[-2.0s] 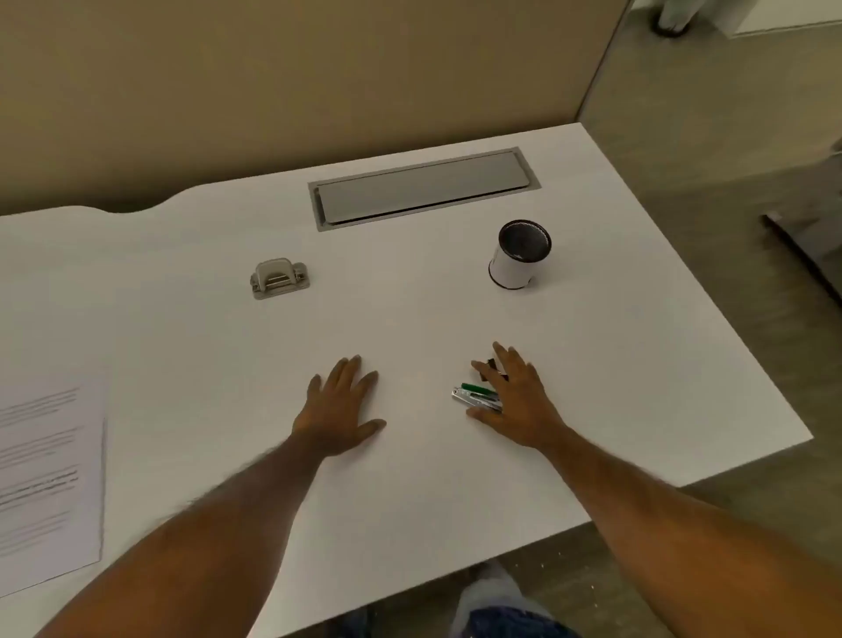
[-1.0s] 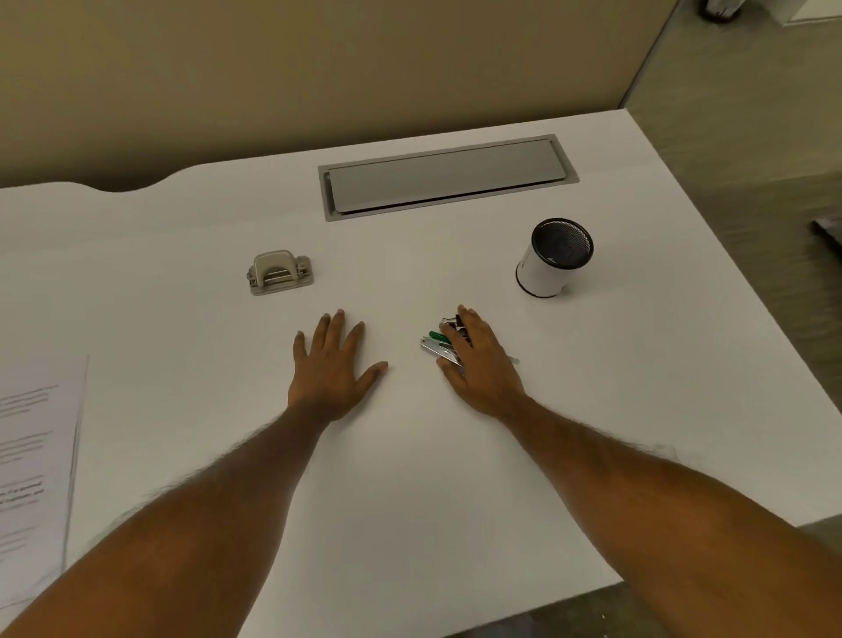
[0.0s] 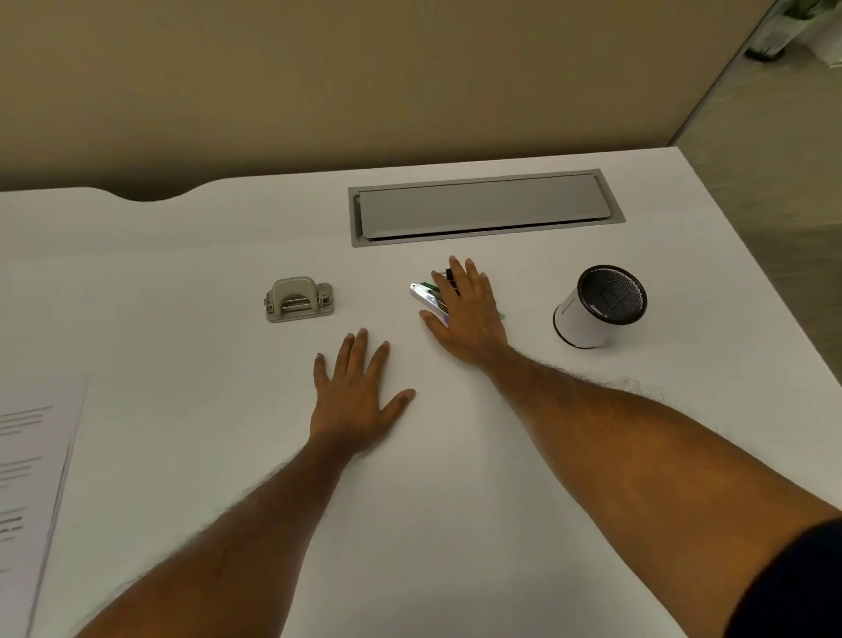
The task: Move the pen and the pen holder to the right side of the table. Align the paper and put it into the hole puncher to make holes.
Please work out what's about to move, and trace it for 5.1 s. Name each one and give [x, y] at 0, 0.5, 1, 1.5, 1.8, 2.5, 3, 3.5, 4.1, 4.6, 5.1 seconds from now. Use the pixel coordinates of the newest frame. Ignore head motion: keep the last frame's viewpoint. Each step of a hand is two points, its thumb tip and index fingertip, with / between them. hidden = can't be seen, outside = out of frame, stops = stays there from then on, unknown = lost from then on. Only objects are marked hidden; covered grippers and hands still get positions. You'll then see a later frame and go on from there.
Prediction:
stack of printed paper sheets: [24, 500] [24, 500] [24, 500] [24, 500] [24, 500] [24, 500] [28, 501] [28, 497] [31, 498] [47, 500] [95, 501]
left hand: [407, 387]/[382, 342] [354, 408]/[324, 357] [268, 481]/[249, 415] [201, 507]/[184, 451] [93, 518]/[73, 480] outside outside outside outside outside outside
right hand: [425, 312]/[437, 275] [397, 373]/[406, 328] [336, 457]/[349, 399] [281, 488]/[296, 425] [176, 503]/[200, 436] [27, 524]/[67, 516] [3, 518]/[33, 511] outside/[25, 499] [21, 508]/[30, 491] [36, 521]/[41, 499] [85, 522]/[95, 496]

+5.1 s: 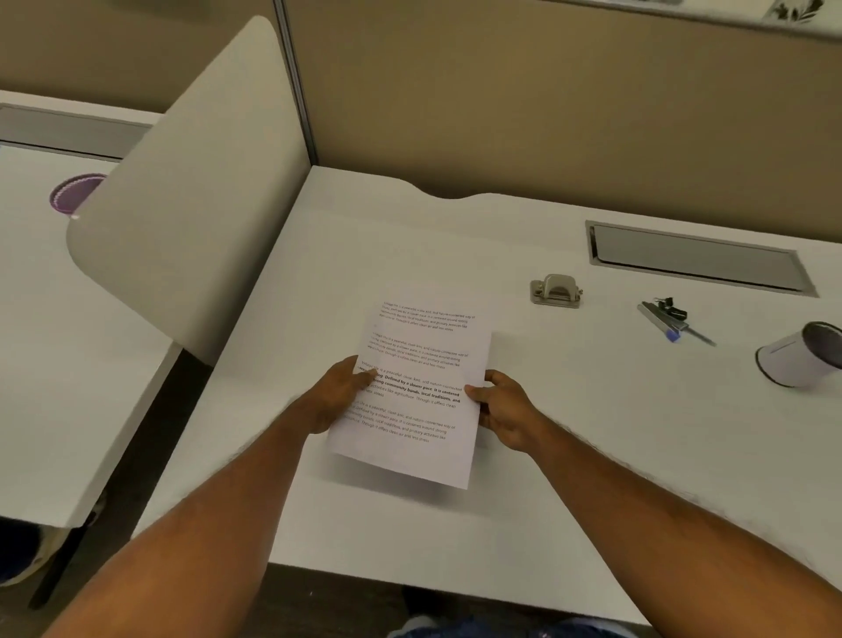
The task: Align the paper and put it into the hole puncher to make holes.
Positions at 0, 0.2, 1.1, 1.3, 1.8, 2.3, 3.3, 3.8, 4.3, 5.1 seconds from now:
stack of printed paper sheets: [416, 388] [444, 383] [548, 397] [549, 387] [561, 349] [556, 350] [552, 345] [544, 341] stops
left hand: [376, 371]/[384, 369] [407, 369]/[414, 365] [518, 359]/[523, 359] [525, 347]/[526, 353] [502, 321]/[504, 325] [498, 324]/[495, 320] [497, 316]/[497, 311] [490, 313]/[494, 305] stops
right hand: [466, 390]/[465, 377] [497, 394]/[495, 383] [598, 340]/[595, 341] [607, 342]/[599, 339] [623, 342]/[613, 340] [618, 342]/[614, 338] [621, 333]/[621, 332] [617, 331]/[614, 330] [615, 321]/[618, 319] [542, 255]/[543, 254]

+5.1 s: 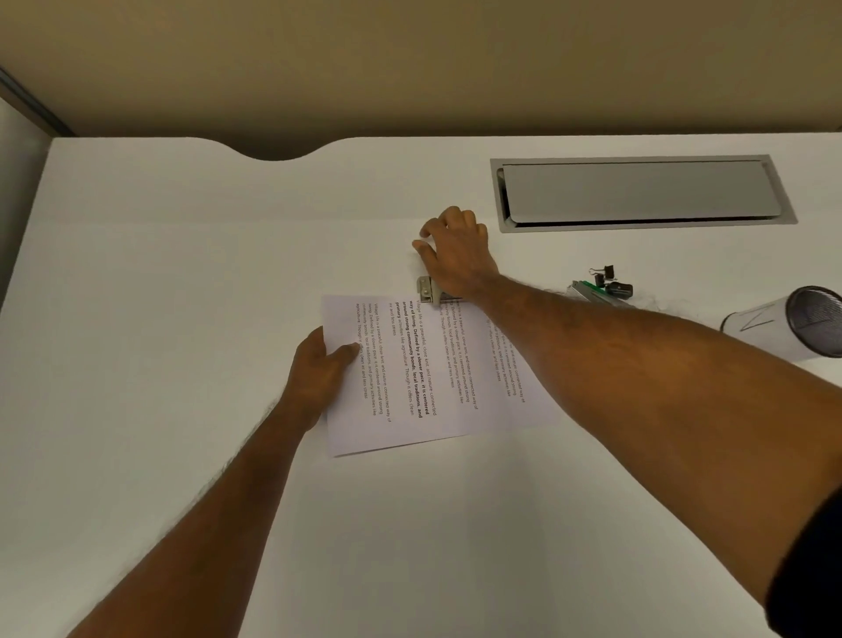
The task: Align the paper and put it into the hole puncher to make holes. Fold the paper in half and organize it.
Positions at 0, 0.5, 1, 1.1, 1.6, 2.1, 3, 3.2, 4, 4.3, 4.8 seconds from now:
stack of printed paper sheets: [439, 366] [437, 367] [437, 368] [439, 368] [439, 367] [432, 385] [424, 441] [430, 450] [481, 431] [501, 411] [507, 441]
left hand: [351, 342]/[355, 328] [348, 343]/[351, 329] [348, 344]/[350, 330] [349, 344]/[351, 331] [349, 342]/[351, 328] [345, 360]/[348, 346] [340, 446]/[338, 425] [344, 457]/[341, 433] [391, 414]/[403, 406] [404, 417]/[418, 401] [425, 452]/[417, 413]
right hand: [420, 240]/[425, 233] [417, 244]/[424, 205] [416, 244]/[423, 207] [416, 245]/[424, 206] [407, 240]/[426, 224] [500, 276]/[505, 269] [472, 518]/[460, 522] [466, 504]/[464, 491] [540, 465]/[542, 431] [570, 442]/[589, 425] [584, 443]/[630, 420]

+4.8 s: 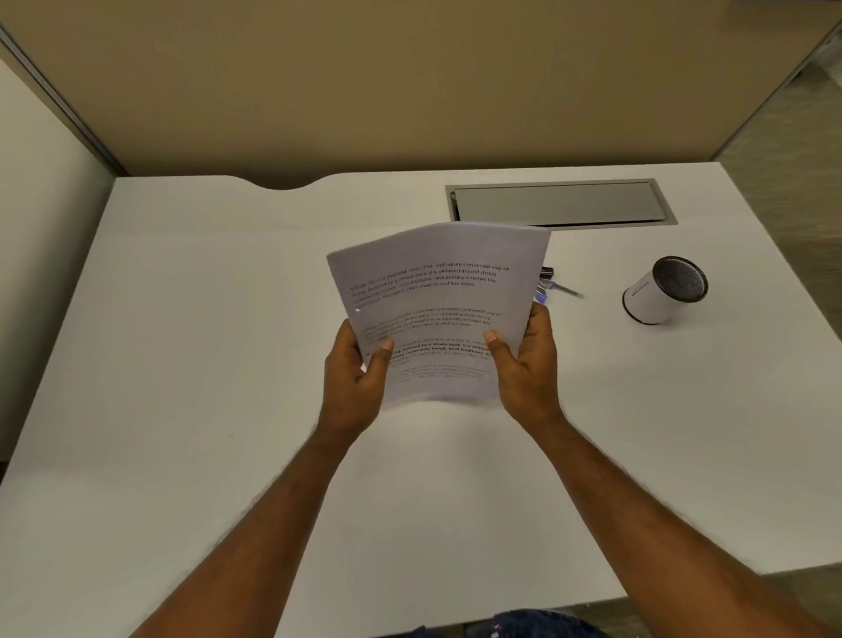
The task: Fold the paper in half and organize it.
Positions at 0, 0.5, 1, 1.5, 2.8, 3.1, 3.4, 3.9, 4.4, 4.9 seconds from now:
stack of printed paper sheets: [438, 326] [451, 318] [450, 326] [447, 308] [447, 333] [453, 332] [451, 319] [457, 328] [453, 290] [441, 338]
left hand: [386, 340]/[381, 313] [399, 324]/[386, 297] [398, 330]/[390, 309] [393, 319]/[394, 304] [365, 370]/[361, 343] [377, 356]/[368, 335] [368, 339]/[361, 320] [352, 311]/[339, 296] [381, 336]/[391, 322] [355, 336]/[371, 333]
right hand: [488, 328]/[507, 300] [504, 316]/[527, 283] [499, 323]/[516, 293] [498, 369]/[523, 342] [522, 348]/[534, 322] [521, 352]/[532, 330] [525, 328]/[539, 310] [536, 347]/[539, 322] [519, 362]/[518, 334] [557, 353]/[522, 360]

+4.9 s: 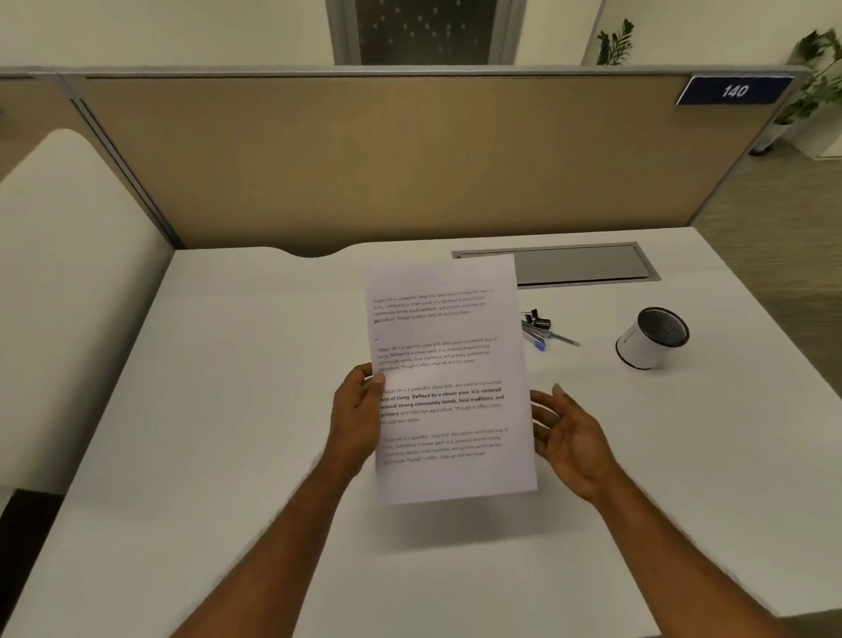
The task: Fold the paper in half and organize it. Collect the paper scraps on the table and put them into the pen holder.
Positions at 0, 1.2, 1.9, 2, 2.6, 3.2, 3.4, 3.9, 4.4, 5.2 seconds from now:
stack of printed paper sheets: [450, 379] [264, 461] [225, 475] [227, 476] [225, 476] [213, 475] stops
left hand: [376, 374]/[390, 372] [182, 481]/[181, 470] [144, 489]/[143, 477] [147, 490]/[144, 479] [145, 497]/[141, 486] [261, 478]/[260, 455] [301, 470]/[297, 444] [386, 457]/[374, 431] [423, 405]/[404, 376] [420, 390]/[410, 361]
right hand: [548, 387]/[520, 395] [299, 459]/[293, 446] [255, 469]/[268, 461] [257, 472]/[275, 459] [301, 475]/[313, 457] [387, 480]/[392, 463] [421, 471]/[425, 452] [482, 444]/[486, 426] [463, 368]/[475, 337] [456, 384]/[450, 354]

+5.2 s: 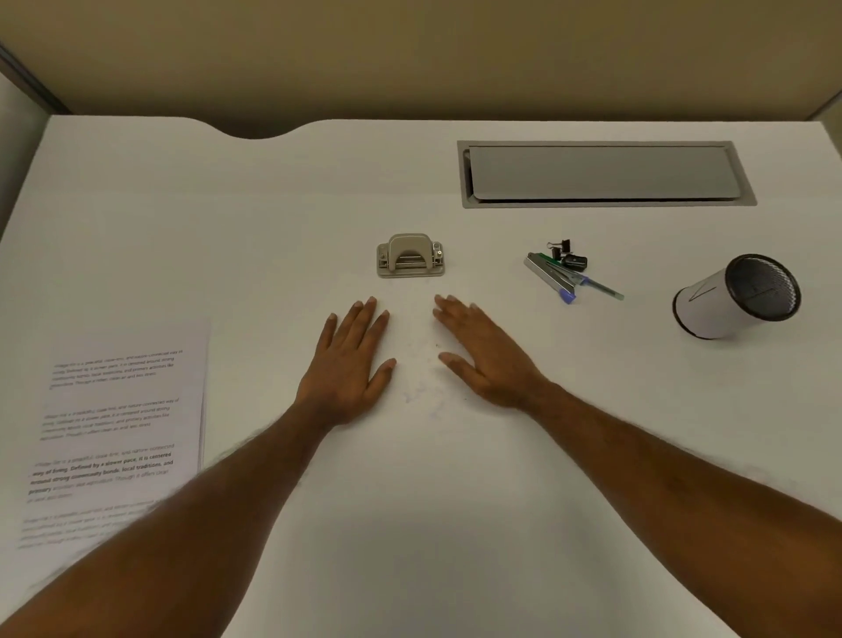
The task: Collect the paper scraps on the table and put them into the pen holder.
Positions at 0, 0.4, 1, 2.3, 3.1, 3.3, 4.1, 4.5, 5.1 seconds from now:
small paper scraps: [426, 391] [426, 391] [433, 392] [447, 426] [434, 440] [433, 441] [443, 460] [451, 462] [451, 462]
left hand: [390, 357]/[382, 310] [419, 374]/[403, 316] [403, 428]/[373, 359] [456, 485]/[451, 386] [406, 475]/[378, 388] [429, 486]/[406, 395] [434, 495]/[413, 398] [448, 494]/[392, 405] [461, 495]/[415, 399]
right hand: [442, 352]/[439, 306] [446, 337]/[457, 293] [470, 389]/[478, 339] [487, 435]/[508, 375] [435, 507]/[443, 404] [472, 516]/[499, 409] [446, 436]/[464, 359] [508, 442]/[531, 393] [513, 431]/[510, 422]

